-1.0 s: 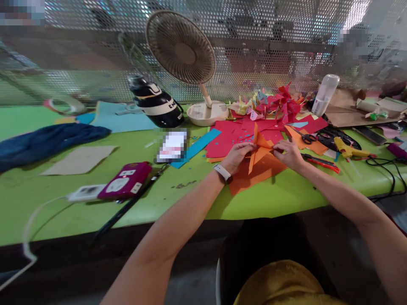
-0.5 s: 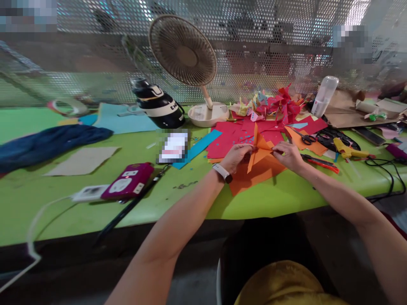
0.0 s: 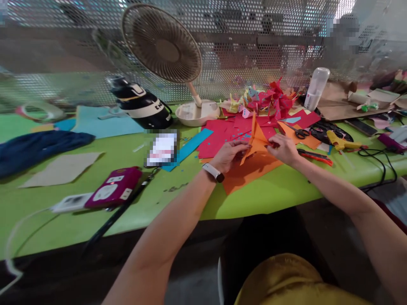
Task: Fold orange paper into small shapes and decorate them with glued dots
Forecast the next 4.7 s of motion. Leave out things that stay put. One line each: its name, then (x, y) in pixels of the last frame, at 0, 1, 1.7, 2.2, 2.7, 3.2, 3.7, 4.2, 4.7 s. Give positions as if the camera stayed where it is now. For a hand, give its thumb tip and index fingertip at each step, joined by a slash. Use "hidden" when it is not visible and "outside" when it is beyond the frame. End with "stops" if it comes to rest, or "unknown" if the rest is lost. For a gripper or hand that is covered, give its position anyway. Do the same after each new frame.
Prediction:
folded orange paper shape: (257, 142) (260, 141) (255, 138) (248, 133) (236, 128) (239, 129) stops
black-handled scissors: (299, 132) (299, 132) (298, 132) (296, 129) (258, 150) stops
left hand: (249, 145)/(248, 145) (260, 147)/(255, 153) (253, 143)/(250, 152) (247, 136)/(246, 143) (232, 132)/(231, 136) (236, 133)/(236, 139) stops

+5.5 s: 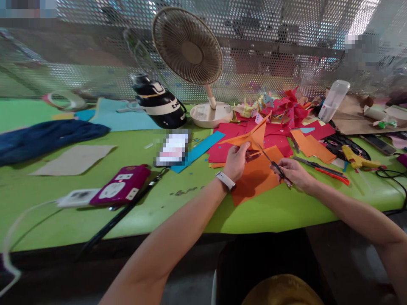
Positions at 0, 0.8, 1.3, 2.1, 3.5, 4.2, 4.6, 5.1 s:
folded orange paper shape: (254, 136) (261, 138) (262, 139) (262, 140) (252, 137) (266, 148) (267, 178) (267, 175)
black-handled scissors: (273, 164) (273, 162) (273, 161) (273, 161) (294, 150) stops
left hand: (253, 141)/(249, 148) (259, 143)/(254, 152) (262, 145)/(255, 154) (262, 145)/(255, 154) (252, 142)/(249, 146) (259, 149)/(259, 152) (259, 170)/(261, 185) (262, 174)/(264, 169)
right hand: (268, 166)/(277, 170) (267, 164)/(276, 169) (267, 163)/(276, 169) (267, 163)/(276, 168) (290, 155)/(298, 159) (292, 150)/(290, 142) (279, 175)/(272, 176) (277, 177)/(273, 179)

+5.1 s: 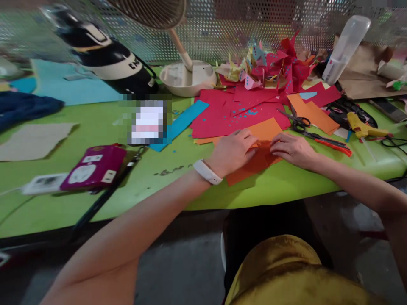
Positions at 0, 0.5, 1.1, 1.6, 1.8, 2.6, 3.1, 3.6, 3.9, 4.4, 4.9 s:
left hand: (256, 149)/(258, 144) (253, 146)/(255, 147) (250, 144)/(253, 146) (250, 155)/(256, 153) (253, 160)/(260, 157) (259, 166)/(264, 156) (268, 175)/(266, 156) (262, 167)/(262, 155) (258, 168)/(261, 163) (258, 167)/(260, 162) (260, 166)/(263, 157)
right hand: (273, 152)/(269, 153) (268, 147)/(270, 149) (269, 146)/(269, 150) (267, 144)/(268, 147) (266, 145)/(267, 147) (265, 145)/(267, 148) (266, 147)/(268, 148) (266, 147)/(268, 149) (264, 146)/(268, 148) (265, 145)/(265, 145) (263, 145)/(264, 145)

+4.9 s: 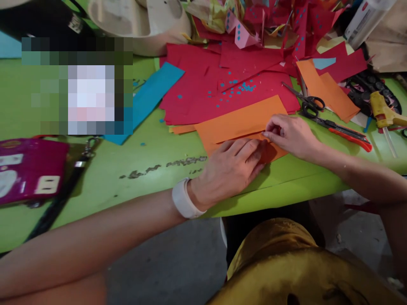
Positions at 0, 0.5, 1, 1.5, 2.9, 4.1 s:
right hand: (265, 134)/(266, 133) (262, 134)/(265, 134) (263, 133)/(265, 134) (263, 132)/(266, 133) (268, 142)/(276, 143) (274, 144)/(278, 138)

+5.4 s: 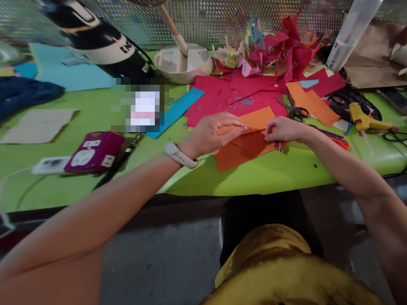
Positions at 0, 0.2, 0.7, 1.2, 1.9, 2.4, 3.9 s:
left hand: (246, 128)/(248, 127) (249, 150)/(254, 132) (255, 154)/(259, 127) (254, 149)/(258, 128) (250, 139)/(252, 137) (250, 141)/(254, 139) (251, 147)/(257, 140)
right hand: (263, 144)/(268, 140) (264, 146)/(274, 144) (261, 147)/(275, 148) (262, 139)/(258, 133) (257, 135)/(261, 138) (260, 134)/(261, 133) (259, 137)/(263, 134)

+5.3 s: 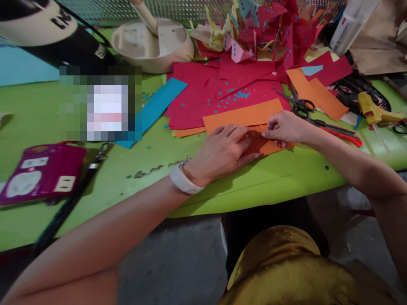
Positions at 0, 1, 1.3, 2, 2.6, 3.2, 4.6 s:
folded orange paper shape: (256, 136) (253, 136) (253, 135) (252, 137) (251, 116) stops
left hand: (259, 156)/(257, 139) (247, 156)/(245, 139) (253, 138)/(240, 149) (248, 142)/(227, 151) (248, 99)/(235, 119) (250, 118)/(248, 115) (254, 120)/(249, 115)
right hand: (259, 138)/(268, 140) (260, 139)/(269, 139) (260, 138)/(270, 139) (258, 139)/(269, 139) (271, 119)/(266, 122) (268, 112)/(256, 119) (264, 120)/(255, 119)

